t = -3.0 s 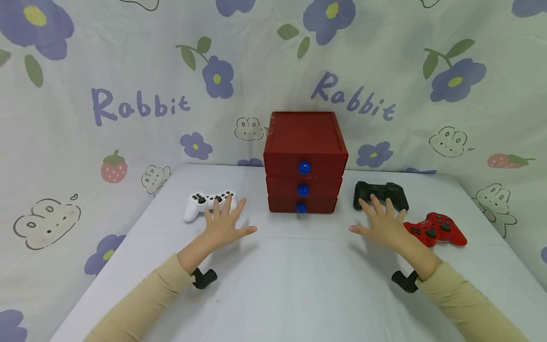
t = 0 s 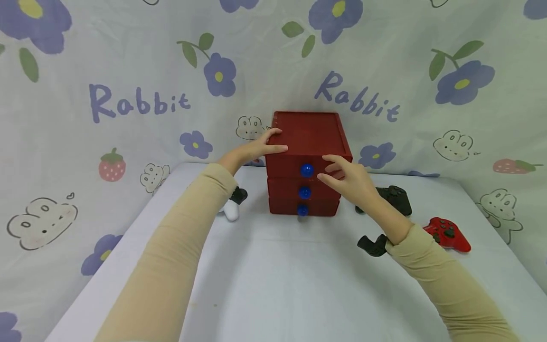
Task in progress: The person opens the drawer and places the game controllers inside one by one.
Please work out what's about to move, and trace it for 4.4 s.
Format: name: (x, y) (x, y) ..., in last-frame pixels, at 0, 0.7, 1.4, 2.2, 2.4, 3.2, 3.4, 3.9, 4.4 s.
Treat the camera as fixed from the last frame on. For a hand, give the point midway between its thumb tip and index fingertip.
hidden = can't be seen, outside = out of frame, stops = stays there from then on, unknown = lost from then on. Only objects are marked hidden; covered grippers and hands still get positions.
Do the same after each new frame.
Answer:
red drawer with blue knob: (308, 167) (308, 167) (308, 167) (309, 170) (310, 173) (310, 185) (311, 188) (313, 194) (314, 204)
right hand: (313, 168) (298, 170) (295, 170) (297, 176) (297, 179) (298, 194) (298, 197) (301, 206) (302, 219)

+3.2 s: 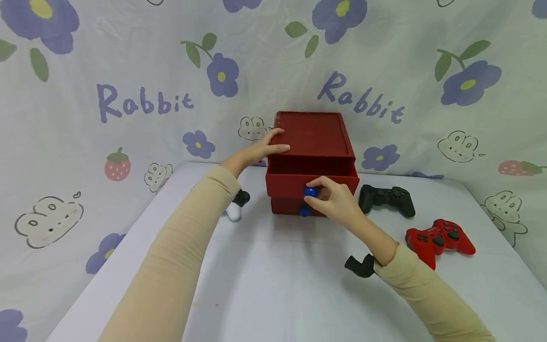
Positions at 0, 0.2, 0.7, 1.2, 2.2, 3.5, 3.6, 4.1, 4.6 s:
red drawer with blue knob: (311, 186) (312, 189) (313, 195) (315, 205) (315, 222) stops
right hand: (298, 194) (298, 198) (300, 207) (302, 220) (303, 241) (422, 204) (430, 203) (444, 207) (433, 227)

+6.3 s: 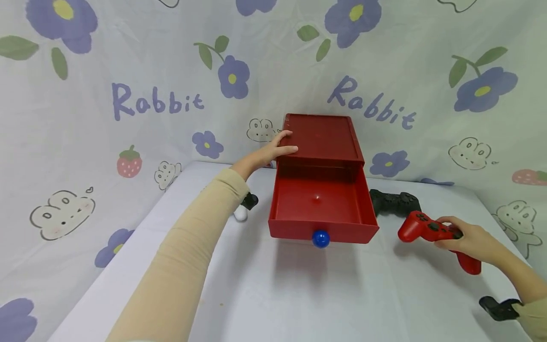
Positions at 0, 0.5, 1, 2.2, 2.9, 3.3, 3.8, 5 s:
red game controller: (439, 236) (443, 215) (443, 195) (394, 168) (360, 171) (342, 177) (326, 182) (317, 196)
right hand: (430, 235) (433, 215) (433, 193) (381, 165) (348, 168) (331, 175) (318, 182) (305, 195)

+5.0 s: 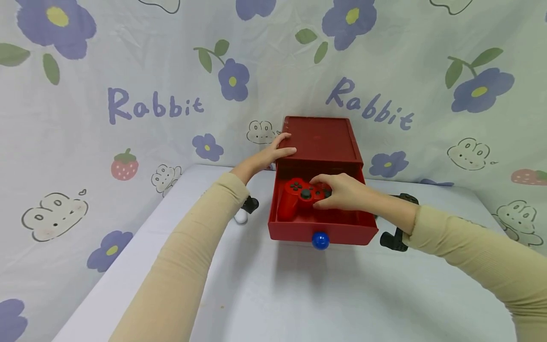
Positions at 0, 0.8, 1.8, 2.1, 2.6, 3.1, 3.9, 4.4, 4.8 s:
red drawer with blue knob: (321, 229) (321, 229) (321, 229) (321, 229) (321, 229) (321, 228) (320, 206) (320, 199) (319, 181)
right hand: (303, 195) (312, 181) (309, 247) (305, 256) (304, 251) (304, 248) (303, 221) (304, 210) (302, 190)

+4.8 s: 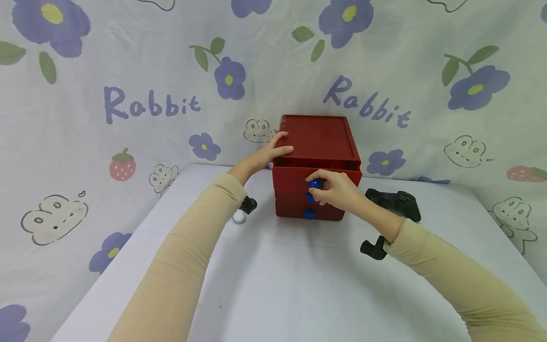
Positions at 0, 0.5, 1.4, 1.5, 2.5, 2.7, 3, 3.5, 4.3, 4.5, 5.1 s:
red drawer with blue knob: (311, 198) (311, 198) (311, 198) (311, 198) (312, 194) (312, 194) (312, 196) (312, 203) (315, 209) (315, 211) (316, 220)
right hand: (300, 188) (300, 177) (297, 199) (298, 201) (299, 200) (299, 200) (299, 203) (298, 212) (301, 222) (301, 224) (301, 235)

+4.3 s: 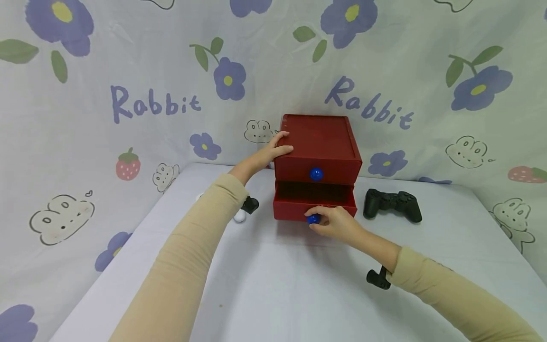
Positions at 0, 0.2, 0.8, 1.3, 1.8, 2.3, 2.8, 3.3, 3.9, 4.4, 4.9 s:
red drawer with blue knob: (315, 212) (315, 214) (315, 223) (316, 232) (317, 239) (316, 244) (313, 251) stops
right hand: (300, 224) (300, 227) (300, 237) (300, 248) (303, 256) (302, 262) (299, 270) (299, 276) (325, 254) (373, 204) (390, 175)

